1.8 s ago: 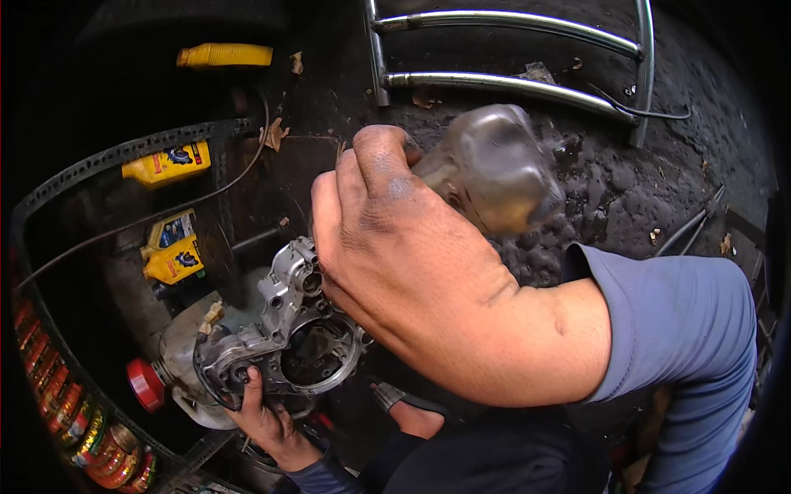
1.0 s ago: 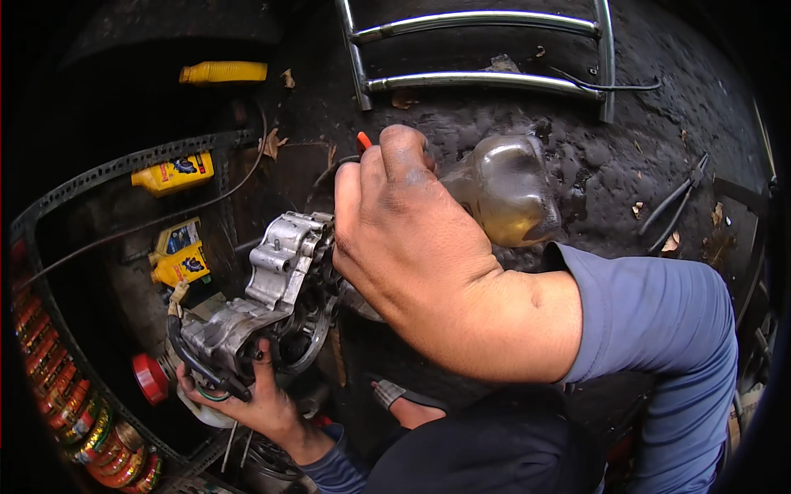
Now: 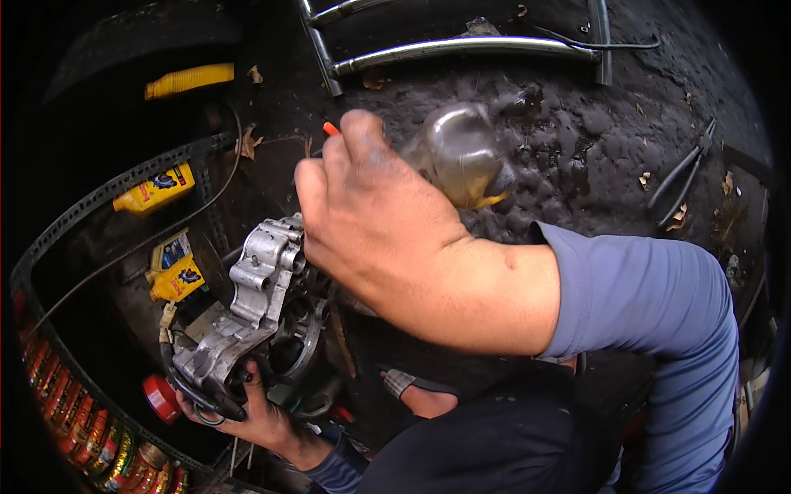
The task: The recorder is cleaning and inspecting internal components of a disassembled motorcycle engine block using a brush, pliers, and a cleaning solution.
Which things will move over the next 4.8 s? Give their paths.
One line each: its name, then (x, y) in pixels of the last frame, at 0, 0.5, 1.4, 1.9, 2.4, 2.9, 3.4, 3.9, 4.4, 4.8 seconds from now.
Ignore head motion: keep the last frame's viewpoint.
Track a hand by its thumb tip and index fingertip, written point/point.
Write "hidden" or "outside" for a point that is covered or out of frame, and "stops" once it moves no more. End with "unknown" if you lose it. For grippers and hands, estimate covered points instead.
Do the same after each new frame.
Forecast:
silver metal engine crankcase: (253, 316) (251, 313) (273, 317) (271, 314) (253, 320) (262, 314) (260, 315) (260, 316) stops
clear plastic squirt bottle with reddish cap: (455, 157) (453, 164) (443, 156) (435, 163) (431, 172) (437, 185) (431, 187) (426, 188) (433, 171) (444, 167)
left hand: (249, 361)/(183, 372) (245, 361)/(179, 371) (252, 349)/(205, 348) (258, 349)/(204, 356) (251, 361)/(191, 374) (241, 356)/(197, 357) (245, 354)/(197, 359) (247, 358)/(194, 364) (245, 359)/(189, 365) (245, 366)/(186, 369)
right hand: (352, 237)/(360, 217) (361, 242)/(369, 222) (339, 238)/(356, 206) (348, 246)/(360, 217) (398, 234)/(368, 222) (356, 256)/(363, 228) (383, 252)/(362, 239) (368, 256)/(361, 234) (362, 245)/(369, 218) (371, 252)/(379, 226)

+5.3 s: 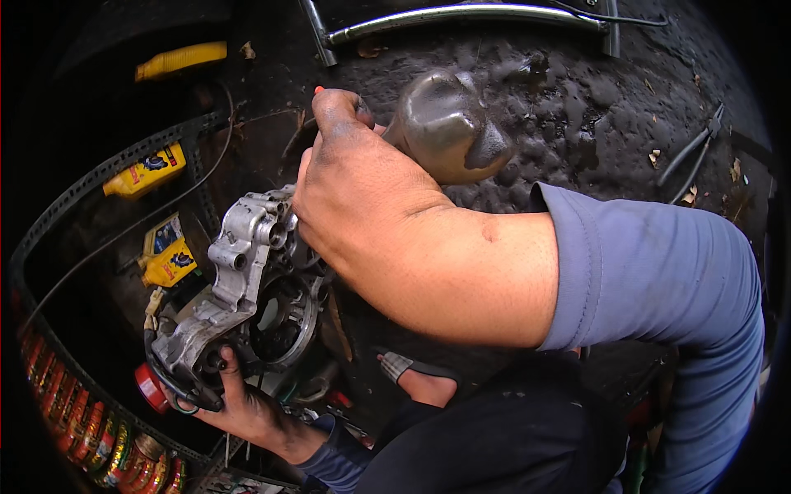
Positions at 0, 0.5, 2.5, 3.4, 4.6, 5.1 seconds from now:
silver metal engine crankcase: (243, 298) (242, 307) (234, 311) (258, 243) (219, 264) (229, 235)
clear plastic squirt bottle with reddish cap: (445, 127) (455, 82) (337, 151) (394, 47) (454, 188) (544, 32)
left hand: (225, 347)/(171, 348) (224, 358)/(167, 359) (202, 349)/(204, 332) (230, 312)/(217, 300) (202, 347)/(201, 337) (206, 325)/(210, 302)
right hand: (368, 226)/(374, 202) (375, 212)/(358, 180) (390, 190)/(338, 188) (293, 169)/(304, 140) (333, 267)/(343, 237) (281, 200)/(304, 165)

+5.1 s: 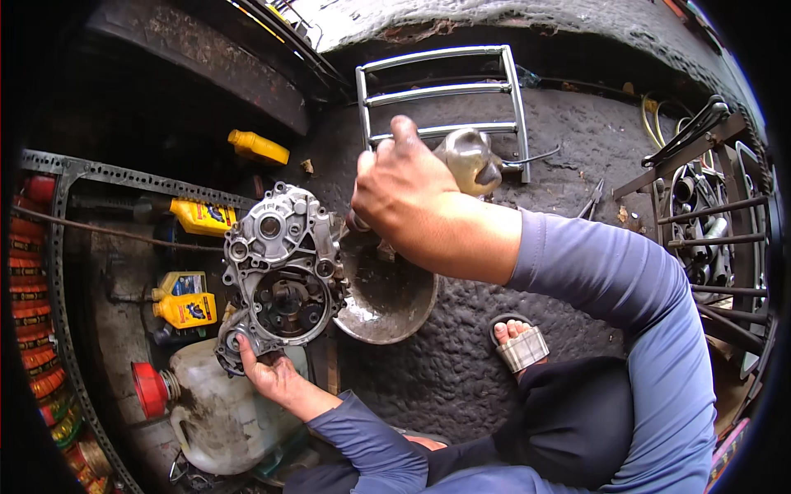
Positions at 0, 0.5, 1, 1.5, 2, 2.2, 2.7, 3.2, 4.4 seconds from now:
silver metal engine crankcase: (282, 274) (294, 283) (305, 292) (308, 289) (302, 292) (305, 297) (297, 338) (305, 314) (326, 287)
clear plastic squirt bottle with reddish cap: (463, 163) (438, 228) (431, 141) (432, 107) (422, 106) stops
left hand: (236, 333)/(239, 324) (252, 334)/(234, 327) (274, 327)/(224, 324) (295, 319)/(228, 316) (313, 326)/(244, 304) (323, 331)/(260, 296) (292, 364)/(249, 324) (299, 338)/(238, 299) (297, 321)/(286, 295)
right hand: (384, 208)/(393, 201) (453, 234)/(433, 212) (422, 156)/(427, 125) (421, 120)/(433, 86) (357, 258)/(338, 222) (271, 246)/(267, 234) (234, 309)/(259, 280) (267, 295)/(289, 276) (443, 108)/(473, 68)

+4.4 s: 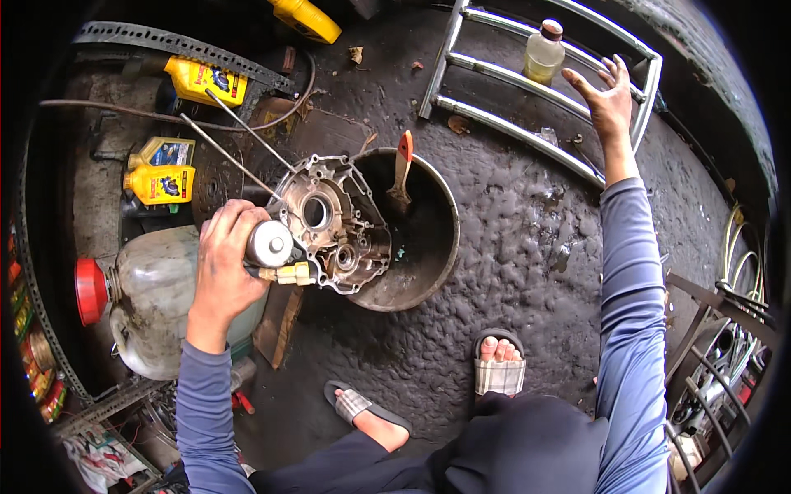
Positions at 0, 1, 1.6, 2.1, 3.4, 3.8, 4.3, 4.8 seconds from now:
paintbrush with orange-tipped handle: (402, 173) (400, 181) (371, 260) (368, 258) (380, 263) (381, 254) (362, 278) (368, 258)
left hand: (269, 256)/(263, 222) (289, 273)/(271, 236) (292, 272)/(270, 234) (279, 257)/(268, 220) (281, 251)/(267, 223) (280, 249)/(270, 223) (290, 256)/(277, 226) (294, 260)/(282, 232)
right hand: (558, 73)/(611, 54) (390, 164)/(390, 150) (379, 275)/(380, 268) (378, 270)/(371, 261) (387, 275)/(375, 264) (395, 282)/(380, 272) (379, 283)/(367, 278) (374, 270)/(366, 264)

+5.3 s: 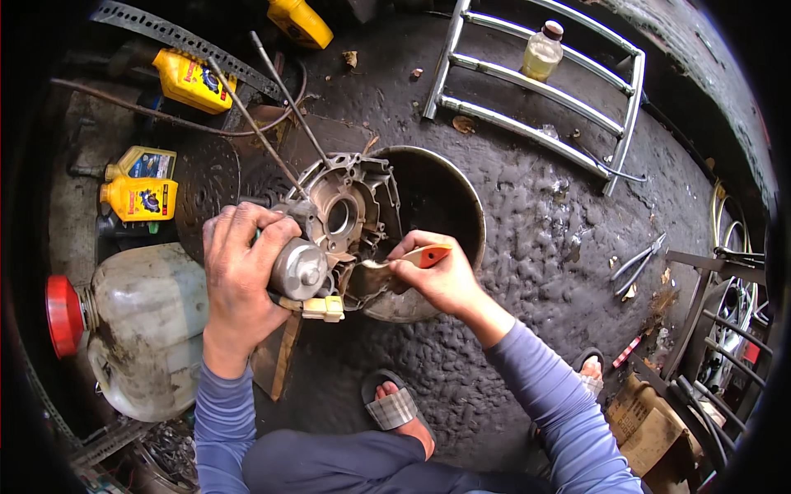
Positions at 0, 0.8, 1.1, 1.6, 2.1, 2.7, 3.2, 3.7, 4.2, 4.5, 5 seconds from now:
silver metal engine crankcase: (334, 231) (340, 234) (341, 234) (338, 237) (341, 236) (324, 244) (314, 253) (320, 251) (316, 249) (318, 249) (325, 248)
paintbrush with orange-tipped handle: (398, 266) (389, 268) (382, 263) (389, 273) (395, 278) (389, 286) (371, 297) (381, 294) (358, 293) (354, 297) (372, 301)
left hand: (303, 265)/(293, 232) (308, 283)/(294, 245) (305, 289)/(295, 252) (308, 293)/(293, 252) (306, 296)/(293, 257) (272, 298)/(260, 276) (258, 315)/(248, 301) (262, 313)/(252, 296) (257, 308)/(247, 288) (259, 307)/(249, 288) (266, 303)/(256, 282)
right hand: (392, 268)/(396, 275) (372, 270)/(391, 267) (370, 270)/(385, 265) (374, 274)/(389, 266) (381, 277)/(397, 272) (378, 283)/(399, 286) (364, 300)/(375, 303) (379, 275)/(386, 293) (345, 303)/(355, 291) (346, 299)/(355, 295) (365, 298)/(373, 301)

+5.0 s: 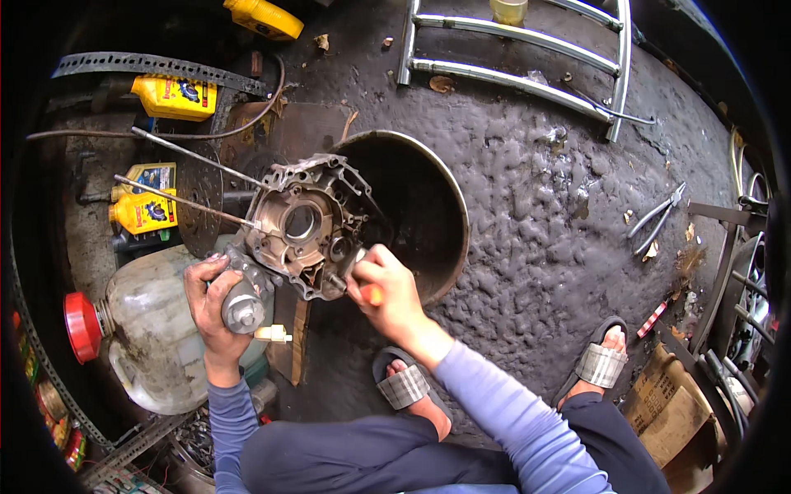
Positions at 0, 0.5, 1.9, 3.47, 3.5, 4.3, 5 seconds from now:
silver metal engine crankcase: (302, 231) (304, 228) (299, 226) (302, 226) (302, 227) (298, 229) (291, 214)
paintbrush with orange-tipped handle: (362, 279) (370, 273) (374, 259) (370, 307) (373, 302) (416, 250) (405, 223)
left hand: (253, 291)/(237, 272) (250, 292)/(236, 273) (244, 290)/(225, 270) (266, 288)/(245, 260) (265, 289)/(244, 261) (268, 286)/(248, 256) (296, 255)/(283, 222)
right hand: (355, 277)/(364, 278) (357, 265)/(367, 274) (381, 233)/(365, 249) (346, 268)/(342, 300) (351, 262)/(343, 298) (407, 241)/(400, 245) (386, 239)/(383, 240)

